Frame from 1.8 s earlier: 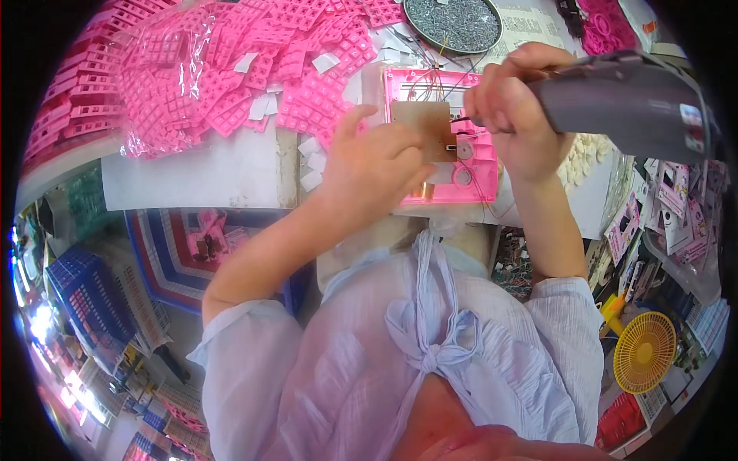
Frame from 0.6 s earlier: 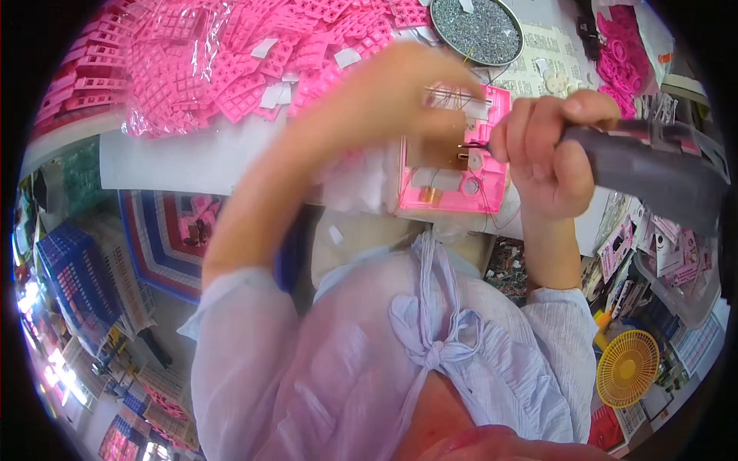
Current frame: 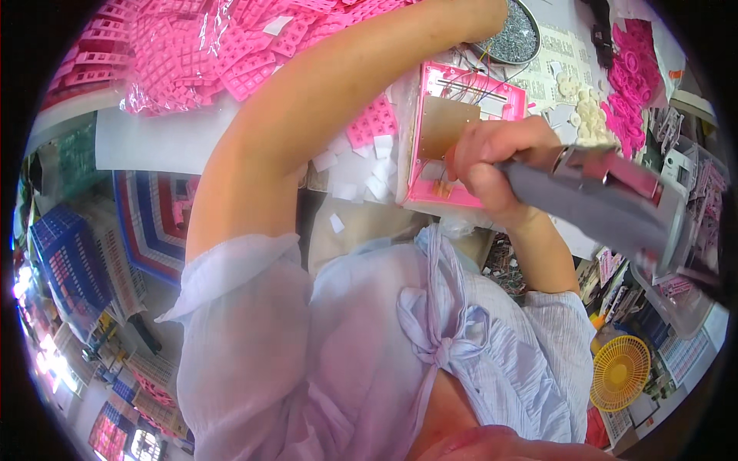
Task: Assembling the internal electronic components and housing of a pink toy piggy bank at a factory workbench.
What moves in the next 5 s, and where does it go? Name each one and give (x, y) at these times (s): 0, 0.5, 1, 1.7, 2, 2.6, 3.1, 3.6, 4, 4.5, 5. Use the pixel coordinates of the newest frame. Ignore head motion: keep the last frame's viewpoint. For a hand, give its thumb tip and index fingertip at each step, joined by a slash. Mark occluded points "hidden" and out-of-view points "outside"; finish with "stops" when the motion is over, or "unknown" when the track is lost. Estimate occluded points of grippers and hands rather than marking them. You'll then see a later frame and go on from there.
grey electric screwdriver: (582, 202) (648, 187) (633, 166) (575, 71) (635, 90) hidden hidden (600, 58) stops
small copper contact piece with wires: (438, 187) (438, 187) (438, 187) (438, 187) (446, 193) (448, 170) (450, 151) (451, 154) stops
left hand: (491, 16)/(482, 16) (453, 132)/(464, 127) (431, 153)/(436, 133) (426, 191)/(440, 184) (435, 191)/(438, 185) (408, 167)/(389, 168) (436, 164)/(440, 153) stops
right hand: (462, 167)/(484, 145) (619, 200)/(624, 117) (570, 149)/(570, 83) (466, 78)/(471, 32) (551, 95)/(576, 50) (456, 194)/(448, 188) (459, 153)/(465, 149) (460, 157)/(464, 152) (463, 161)/(468, 157) (465, 158)/(470, 156) (463, 166)/(469, 162)

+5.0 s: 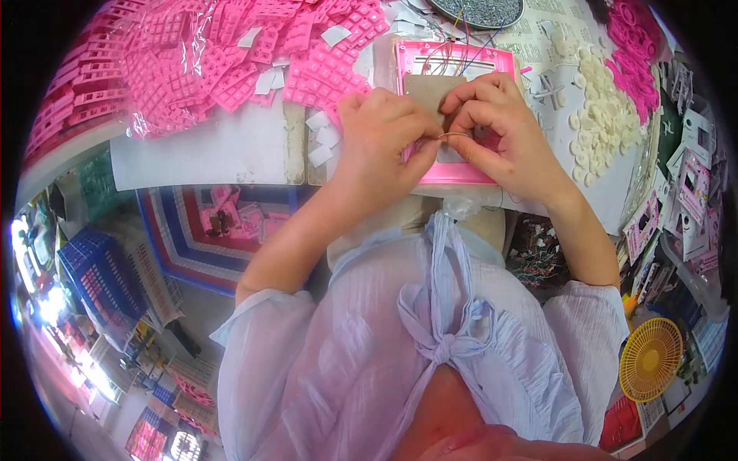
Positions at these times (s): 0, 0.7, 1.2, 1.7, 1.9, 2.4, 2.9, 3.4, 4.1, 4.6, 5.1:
small copper contact piece with wires: (444, 136) (445, 135) (441, 132) (438, 138) (435, 150) (433, 153) (427, 152) (421, 147) hidden hidden hidden
left hand: (428, 144)/(433, 137) (425, 145)/(432, 138) (427, 142)/(429, 138) (424, 136)/(427, 130) (429, 133)/(435, 133) (430, 143)/(432, 134) (378, 108)/(366, 86) (381, 136)/(384, 147) (431, 151)/(440, 143) (427, 148)/(431, 130) (453, 161)/(466, 147)
right hand: (457, 143)/(463, 138) (460, 139)/(467, 134) (458, 130)/(463, 119) (455, 154)/(453, 141) (450, 164)/(449, 150) (448, 171)/(450, 158) (461, 184)/(445, 161) (438, 184)/(427, 148) (467, 142)/(458, 119) (475, 148)/(467, 131) (499, 182)/(506, 172)

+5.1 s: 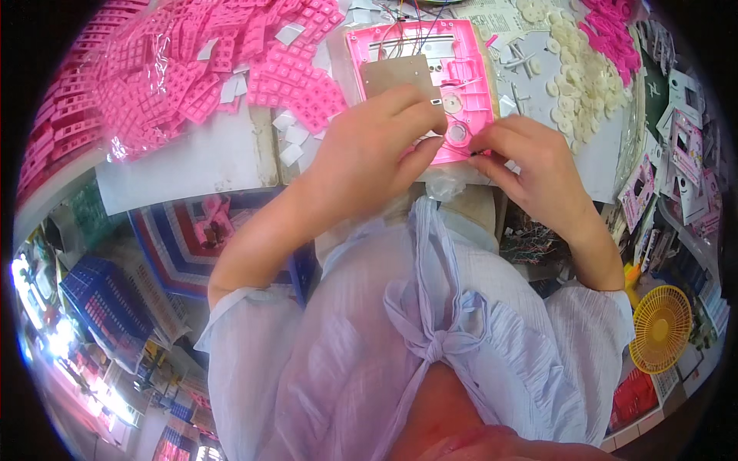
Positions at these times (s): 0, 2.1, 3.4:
left hand: (425, 142)/(435, 125) (396, 46)/(381, 32) (393, 61)/(391, 53)
right hand: (476, 158)/(483, 147) (423, 42)/(437, 40) (453, 60)/(453, 51)

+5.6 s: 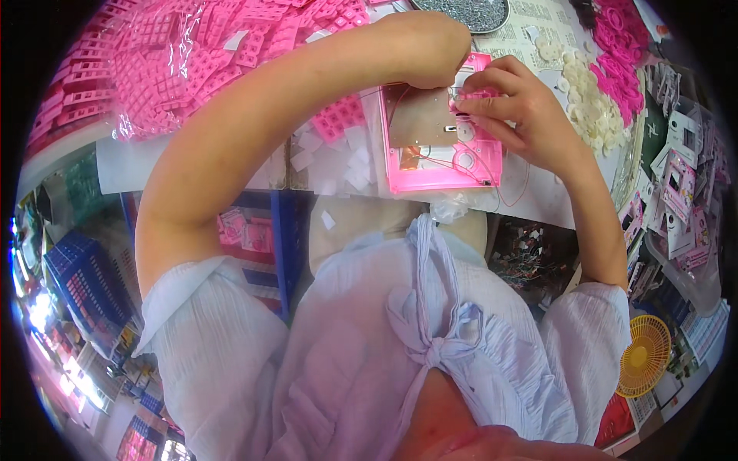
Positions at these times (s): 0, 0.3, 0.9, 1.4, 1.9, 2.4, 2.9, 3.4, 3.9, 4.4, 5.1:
black plastic roller mechanism: hidden hidden hidden hidden hidden hidden hidden hidden (524, 118) (418, 158) (441, 100)
left hand: (434, 72)/(438, 70) (435, 74)/(438, 71) (443, 51)/(445, 42) (433, 57)/(427, 46) (434, 76)/(434, 65) (407, 95)/(408, 84) (413, 93)/(415, 86) (413, 93)/(413, 86) (399, 81)/(398, 67) (407, 77)/(401, 68) (410, 81)/(412, 69)
right hand: (478, 119)/(465, 105) (475, 113)/(463, 102) (489, 122)/(472, 101) (454, 63)/(456, 53) (463, 91)/(448, 60) (611, 27)/(621, 12) (601, 32)/(611, 18) (577, 10)/(583, 2) (541, 118)/(507, 60) (442, 192)/(432, 143) (436, 119)/(433, 60)

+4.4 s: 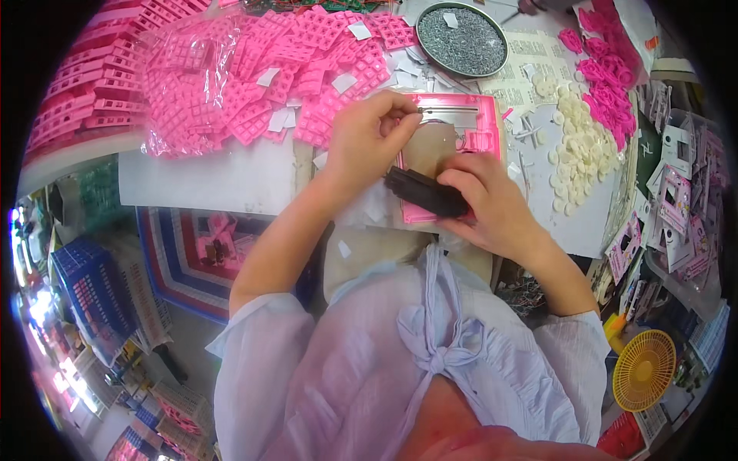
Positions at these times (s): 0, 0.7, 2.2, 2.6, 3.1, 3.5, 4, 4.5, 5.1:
black plastic roller mechanism: (427, 192) (447, 140) (445, 145) (435, 150) (430, 150) (440, 141) (440, 141) (445, 141) (439, 146)
left hand: (418, 120)/(412, 110) (420, 123)/(422, 112) (423, 145)/(431, 135) (430, 135)/(423, 129) (428, 132)/(423, 124) (448, 43)/(436, 40) (434, 76)/(424, 69) (428, 121)/(425, 114) (429, 130)/(423, 122)
right hand: (449, 223)/(440, 179) (443, 157)/(440, 105) (465, 162)/(451, 135) (462, 164)/(445, 140) (457, 167)/(450, 142) unknown

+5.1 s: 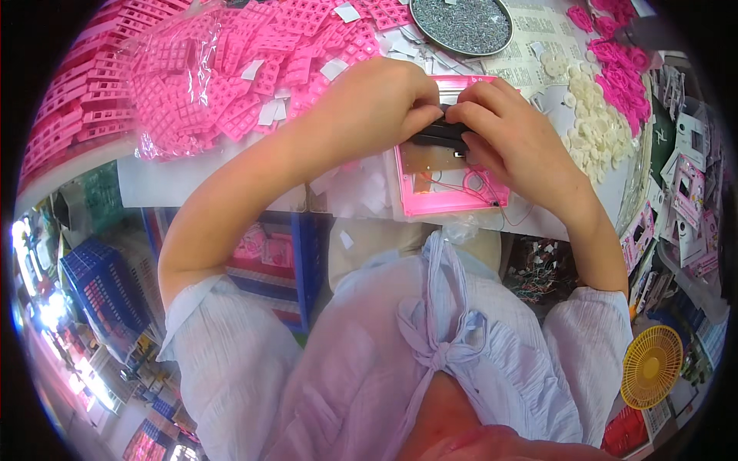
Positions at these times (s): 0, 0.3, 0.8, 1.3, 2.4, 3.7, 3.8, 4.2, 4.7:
grey electric screwdriver: (646, 32) hidden hidden hidden hidden (636, 24) (595, 2) (633, 54) (659, 220)
black plastic roller mechanism: (443, 131) (437, 134) (435, 139) (443, 140) (441, 138) (452, 134) (452, 134) (452, 134) (469, 130)
left hand: (430, 115)/(423, 106) (433, 113)/(428, 104) (431, 120)/(426, 114) (438, 121)/(432, 113) (435, 121)/(427, 111) (456, 24)/(444, 23) (462, 17)/(445, 17) (480, 64)/(473, 54) (456, 167)/(452, 157)
right hand: (470, 136)/(456, 116) (470, 150)/(459, 125) (473, 164)/(467, 145) (479, 164)/(469, 133) (477, 150)/(461, 128) unknown

